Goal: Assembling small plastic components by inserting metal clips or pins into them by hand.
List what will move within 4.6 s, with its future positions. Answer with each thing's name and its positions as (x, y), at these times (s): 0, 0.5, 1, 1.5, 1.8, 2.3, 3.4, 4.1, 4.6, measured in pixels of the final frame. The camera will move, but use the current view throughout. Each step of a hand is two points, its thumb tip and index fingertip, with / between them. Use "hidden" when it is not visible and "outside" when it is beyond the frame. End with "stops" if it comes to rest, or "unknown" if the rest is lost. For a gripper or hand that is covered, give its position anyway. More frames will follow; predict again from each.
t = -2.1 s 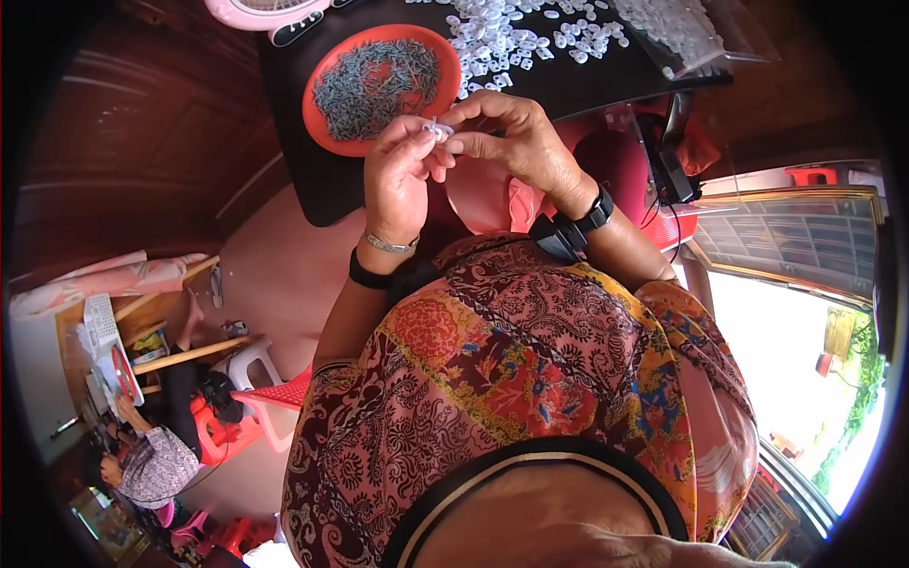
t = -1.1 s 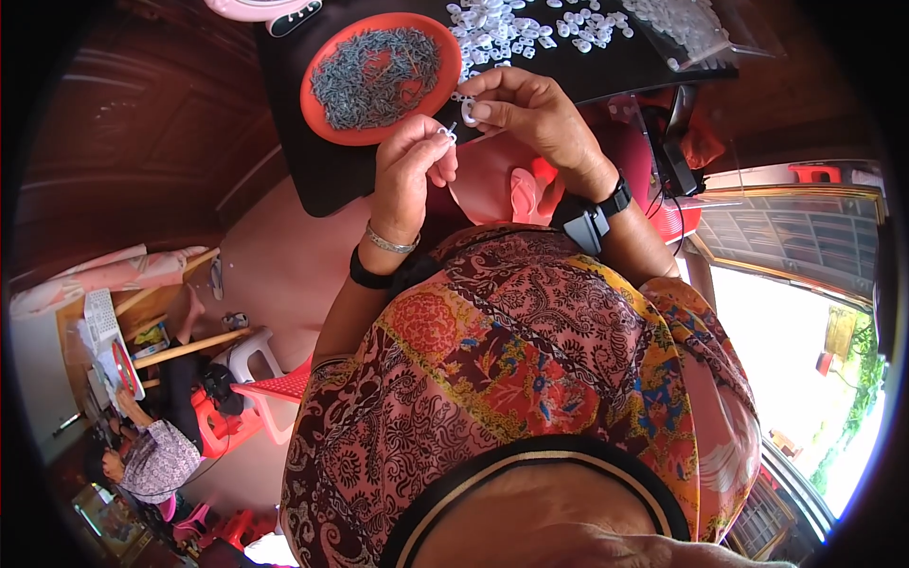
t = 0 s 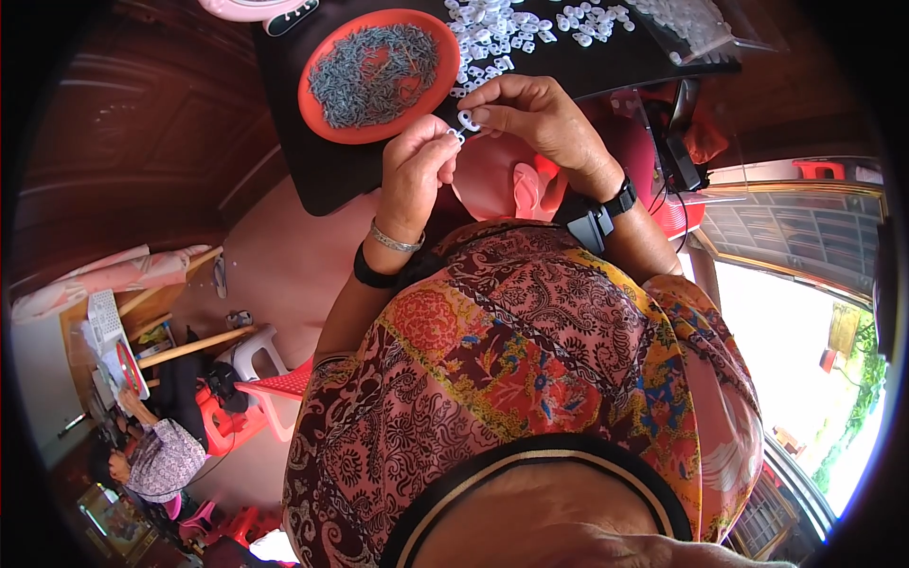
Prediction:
small white plastic piece: hidden hidden hidden hidden hidden hidden hidden (462, 108) (430, 137)
left hand: (454, 135)/(454, 151) (454, 139)/(455, 157) (447, 128)/(460, 143) (444, 127)/(464, 140) (445, 129)/(462, 146) (446, 131)/(465, 150) (436, 136)/(458, 149) (460, 113)/(464, 121) (423, 133)/(434, 148)
right hand: (479, 115)/(462, 108) (472, 127)/(456, 120) (468, 150)/(454, 119) (461, 151)/(453, 120) (464, 150)/(454, 127) (500, 126)/(496, 106) (553, 22)/(559, 20) (477, 115)/(475, 121) (457, 120)/(460, 117)

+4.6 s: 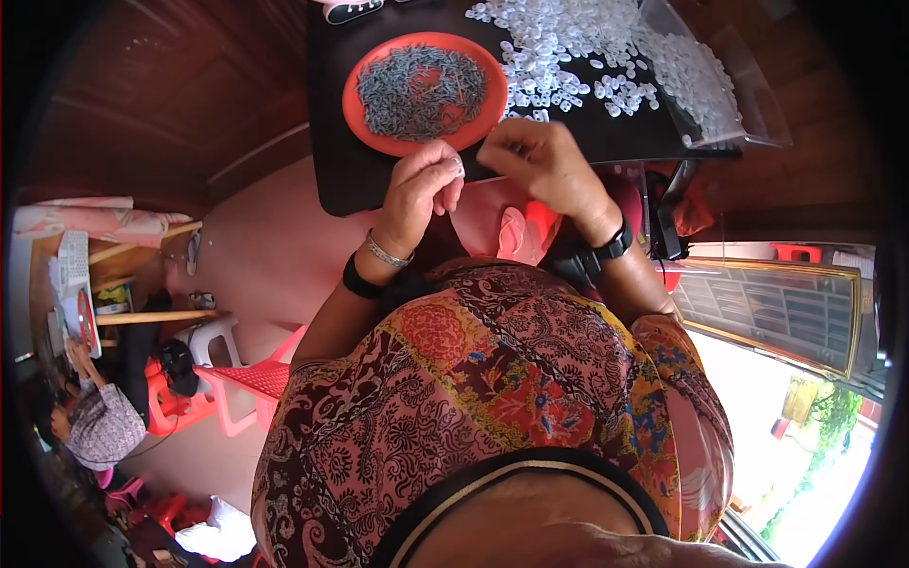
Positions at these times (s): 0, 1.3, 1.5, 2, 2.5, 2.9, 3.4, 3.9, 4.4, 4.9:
small white plastic piece: (459, 166) (441, 163) (443, 163) (448, 153) (470, 152) stops
thin metal pin: hidden hidden hidden (462, 109) (479, 145) (476, 148) stops
right hand: (488, 157)/(489, 155) (455, 116)/(456, 108) (448, 119)/(452, 112) (478, 108)/(465, 108) (485, 140)/(476, 147) unknown

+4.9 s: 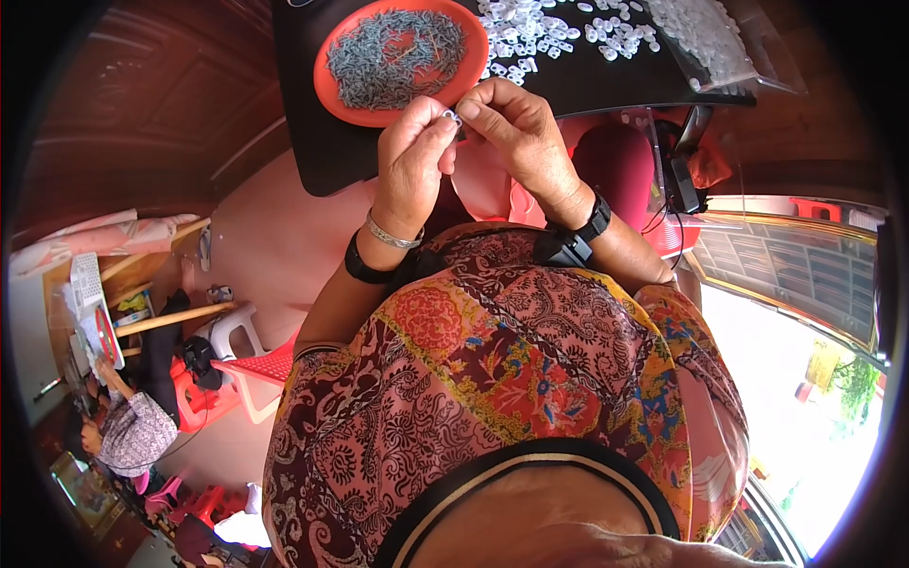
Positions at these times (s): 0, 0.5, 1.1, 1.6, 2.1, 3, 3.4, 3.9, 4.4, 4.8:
small white plastic piece: (452, 116) (455, 118) (449, 121) (453, 118) (455, 120) (454, 113) (460, 119) (463, 122) (465, 124) (468, 128)
thin metal pin: (454, 111) (460, 111) (455, 116) (458, 111) (462, 113) (460, 106) (465, 113) (470, 116) stops
small white plastic piece: hidden hidden hidden hidden hidden (479, 94) (475, 104) (476, 107) (477, 110) (477, 116)
right hand: (467, 108)/(460, 111) (477, 100)/(470, 103) (525, 73)/(527, 58) (514, 35)/(511, 23) (520, 24)/(520, 19) (493, 90)/(480, 103) (489, 104)/(478, 111) unknown

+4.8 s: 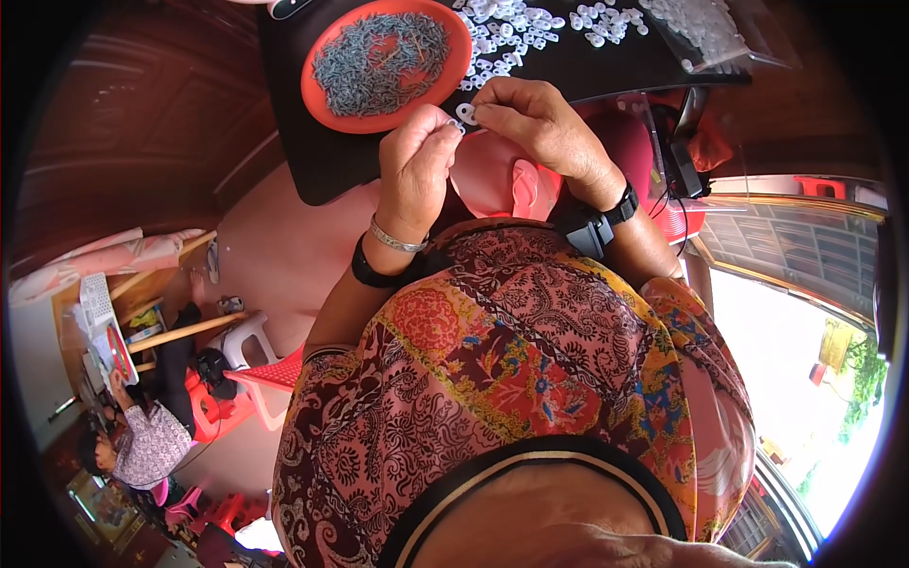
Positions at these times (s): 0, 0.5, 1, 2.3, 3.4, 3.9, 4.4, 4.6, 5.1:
small white plastic piece: (457, 126) (459, 127) (454, 117) (455, 132) (462, 136) (468, 136) (471, 133) (472, 137) (496, 121)
small white plastic piece: (466, 114) (464, 121) (458, 110) (461, 130) (466, 136) (473, 136) (475, 131) (476, 135) (499, 121)
left hand: (452, 129)/(453, 143) (454, 129)/(454, 146) (449, 120)/(453, 131) (438, 120)/(444, 147) (443, 125)/(447, 155) (447, 128)/(459, 148) (453, 120)/(467, 142) (454, 121)/(469, 145) (460, 116)/(476, 141)
right hand: (481, 113)/(473, 118) (479, 128)/(475, 129) (474, 115)/(461, 104) (455, 153)/(450, 116) (461, 153)/(459, 131) (470, 150)/(465, 133) (469, 152)/(477, 124) (470, 154)/(479, 130) (503, 134)/(506, 110)

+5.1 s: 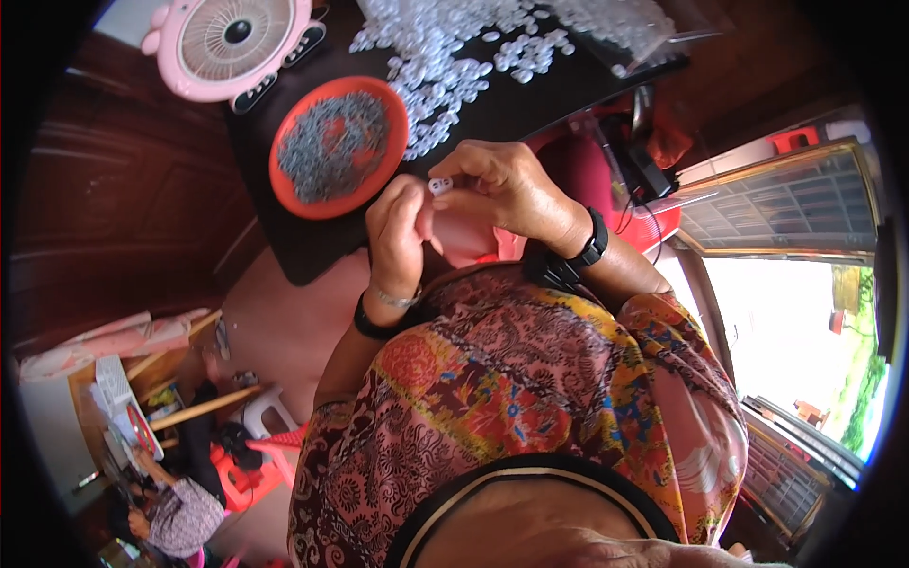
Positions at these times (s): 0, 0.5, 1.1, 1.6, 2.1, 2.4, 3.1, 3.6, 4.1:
left hand: (408, 187)/(429, 206) (399, 203)/(413, 219) (369, 209)/(385, 222) (364, 206)/(382, 217) (378, 204)/(393, 216) (349, 222)/(366, 235) (349, 208)/(365, 219) (354, 210)/(368, 220) (356, 214)/(370, 224)
right hand: (448, 196)/(445, 174) outside (807, 160)/(811, 155) unknown

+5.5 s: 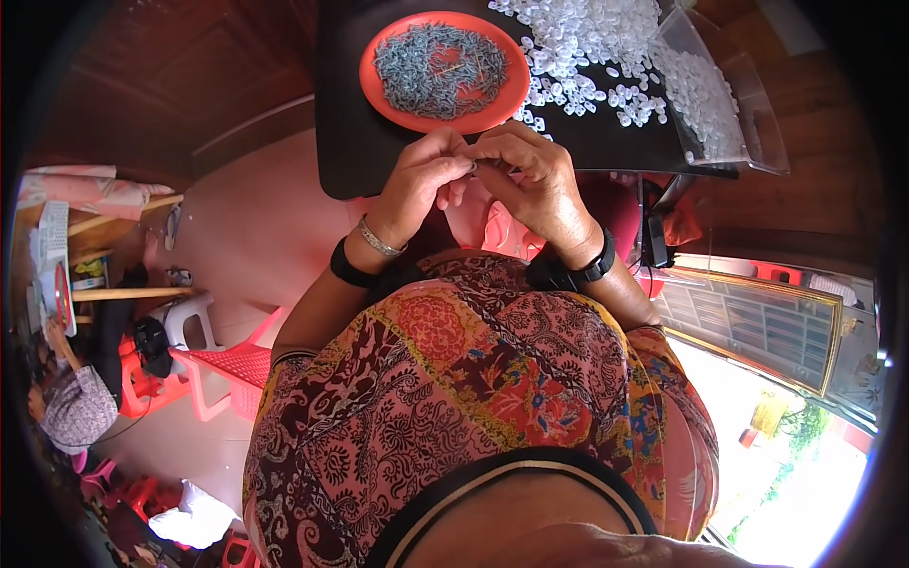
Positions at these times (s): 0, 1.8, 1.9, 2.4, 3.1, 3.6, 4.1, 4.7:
small white plastic piece: (472, 165) (452, 141) (456, 140) (478, 141) (485, 158) (484, 161) (483, 165) (490, 175)
thin metal pin: hidden hidden (486, 88) (495, 134) (498, 155) (498, 157) (495, 162) hidden
left hand: (461, 156)/(468, 161) (449, 139)/(450, 154) (454, 138)/(454, 153) (479, 140)/(479, 154) (484, 157)/(480, 169) (485, 163)/(479, 172) (480, 166)/(474, 176) (494, 178)/(482, 183)
right hand: (478, 168)/(474, 154) (490, 81)/(492, 76) (498, 93)/(498, 89) (511, 138)/(506, 134) (515, 160)/(515, 154) (516, 162)/(515, 154) (512, 168)/(509, 160) (512, 181)/(514, 174)

